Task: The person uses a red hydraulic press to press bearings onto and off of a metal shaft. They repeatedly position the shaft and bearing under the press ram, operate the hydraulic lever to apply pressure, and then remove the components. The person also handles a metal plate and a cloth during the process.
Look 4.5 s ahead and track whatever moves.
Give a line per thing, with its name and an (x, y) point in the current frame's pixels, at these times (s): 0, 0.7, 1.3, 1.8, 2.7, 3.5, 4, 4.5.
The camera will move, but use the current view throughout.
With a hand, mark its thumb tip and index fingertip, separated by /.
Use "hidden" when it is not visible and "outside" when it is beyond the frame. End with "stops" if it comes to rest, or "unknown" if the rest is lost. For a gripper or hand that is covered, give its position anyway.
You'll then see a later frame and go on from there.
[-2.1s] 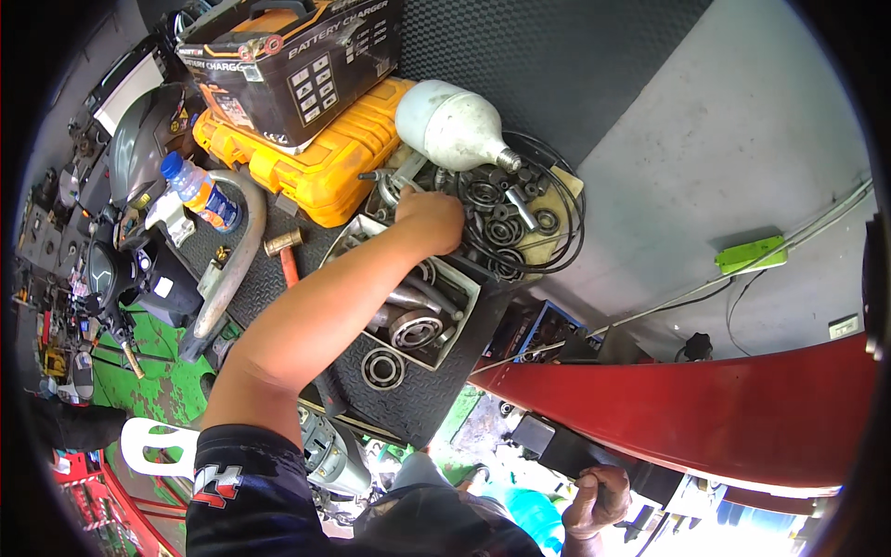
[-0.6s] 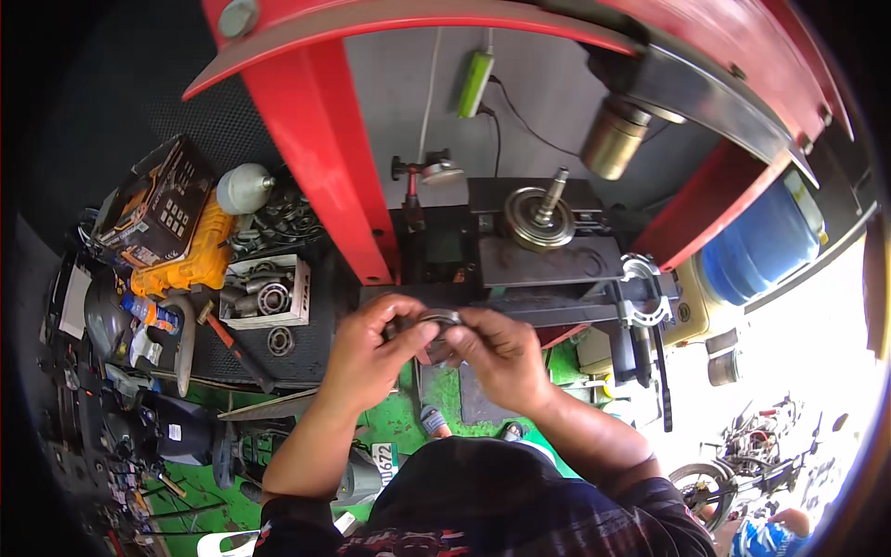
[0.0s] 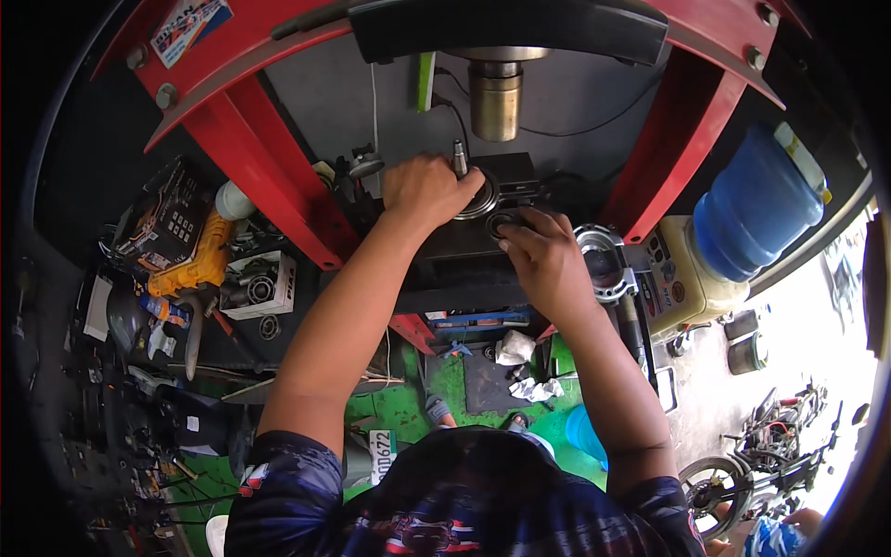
black-handled pliers: hidden hidden hidden hidden hidden (255, 273) (235, 275) (196, 249)
left hand: (476, 171)/(444, 180) (447, 169)/(426, 173) (475, 174)/(453, 159) (475, 171)/(468, 171) (246, 292)/(236, 284) (251, 281)/(258, 270) (235, 284)/(237, 276) (203, 257)/(200, 249)
right hand: (509, 246)/(504, 227) (494, 268)/(511, 227) (510, 159)/(512, 153) (489, 162)/(490, 151) (492, 310)/(494, 296) (346, 283)/(365, 273) (348, 284)/(373, 278) (355, 280)/(383, 275)

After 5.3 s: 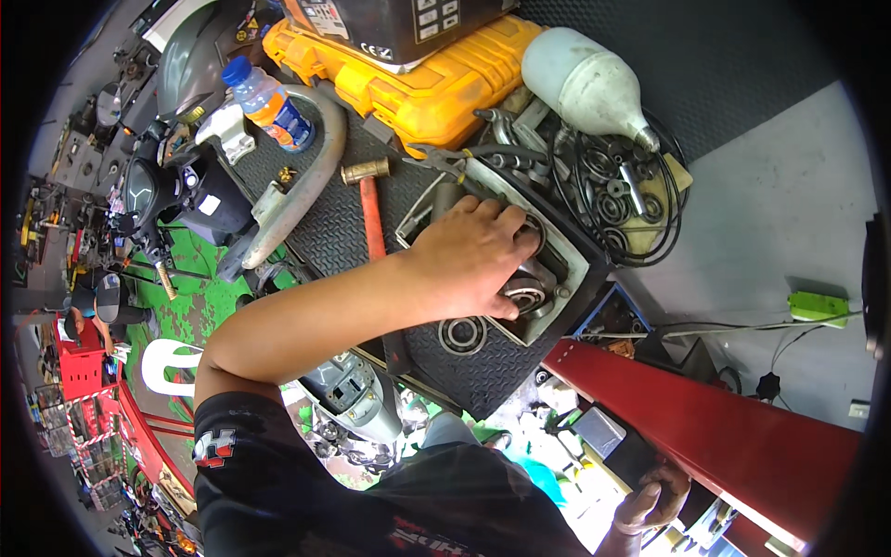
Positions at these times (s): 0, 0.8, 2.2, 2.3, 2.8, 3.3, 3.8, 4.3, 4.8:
large ball bearing: (522, 295) (438, 152) (447, 181) (455, 187) (499, 286) (518, 294) stops
steel pipe sleeve: hidden (471, 118) (484, 153) (493, 161) (534, 266) (473, 250) stops
left hand: (505, 304)/(527, 242) (443, 156)/(453, 106) (447, 183)/(468, 137) (456, 189)/(475, 143) (487, 294)/(517, 244) (558, 199)/(564, 200) (553, 184)/(575, 178) (634, 192)/(634, 177) (614, 162)/(614, 154)

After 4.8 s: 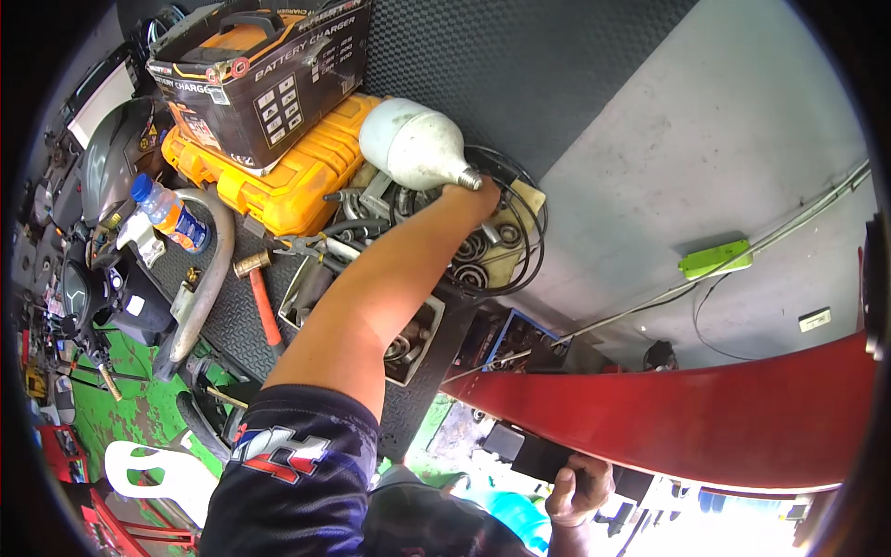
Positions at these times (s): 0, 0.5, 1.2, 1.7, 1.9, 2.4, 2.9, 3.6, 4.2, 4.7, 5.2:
left hand: (474, 202)/(475, 195) (477, 208)/(478, 198) (481, 229)/(497, 224) (422, 232)/(419, 229) (439, 241)/(437, 233) (479, 229)/(479, 222) (466, 220)/(474, 201) (468, 220)/(473, 192) (469, 201)/(468, 189) (481, 186)/(478, 173) (451, 219)/(466, 201)

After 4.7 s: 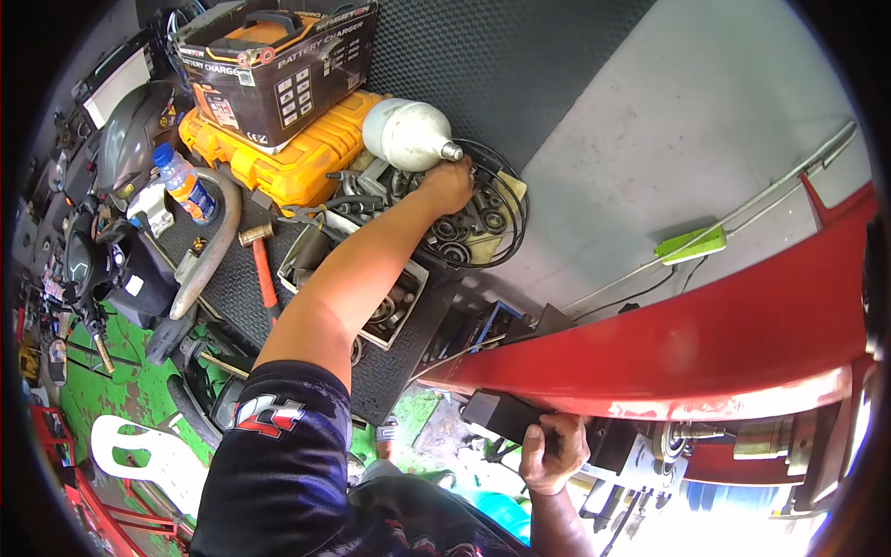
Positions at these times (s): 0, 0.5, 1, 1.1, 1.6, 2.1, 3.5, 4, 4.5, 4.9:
small shiny metal cylinder: hidden (440, 188) (447, 243) (448, 258) (460, 359) (526, 413) (685, 411) (684, 417) (692, 438) (692, 438)
dark round metal spacer: hidden hidden hidden hidden hidden hidden (538, 426) (527, 413) (685, 473) (660, 482)
left hand: (468, 176)/(466, 165) (437, 197)/(452, 184) (462, 222)/(454, 208) (458, 214)/(452, 206) (480, 396)/(456, 359) (524, 429)/(531, 406) (537, 446)/(540, 401) (529, 423)/(532, 399) (678, 490)/(697, 456) (656, 496)/(674, 470)
right hand: (533, 425)/(547, 420) (534, 423)/(548, 417) (538, 448)/(549, 446) (543, 472)/(555, 469) (601, 537)/(606, 533) (647, 556)/(648, 553) (685, 427)/(693, 407) (684, 433)/(702, 410) (656, 499)/(689, 466) (643, 495)/(672, 467)

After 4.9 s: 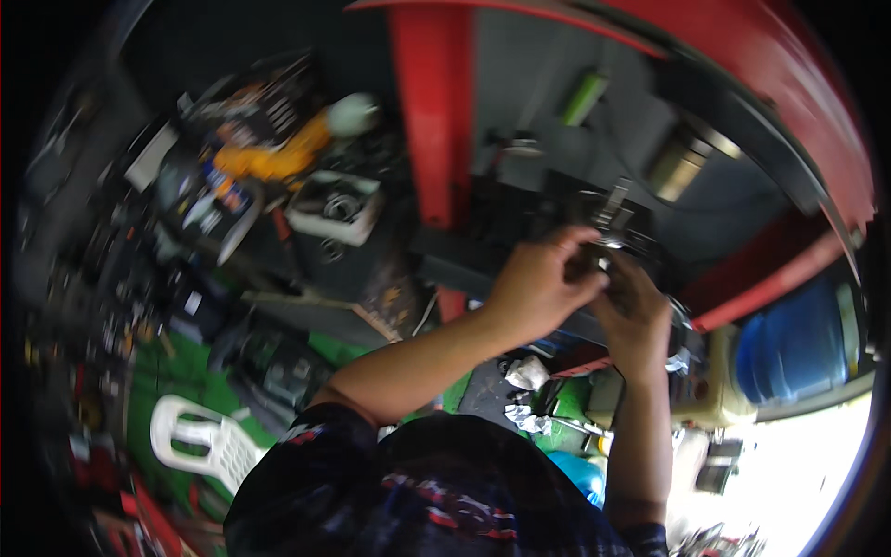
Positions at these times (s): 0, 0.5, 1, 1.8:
dark round metal spacer: (590, 260) (349, 268) stops
left hand: (595, 278)/(595, 239) (365, 270)/(350, 258) (330, 242)/(314, 230) (330, 225)/(304, 221)
right hand: (589, 292)/(608, 250) (494, 361)/(497, 315) (476, 340)/(480, 308) (467, 328)/(470, 297)

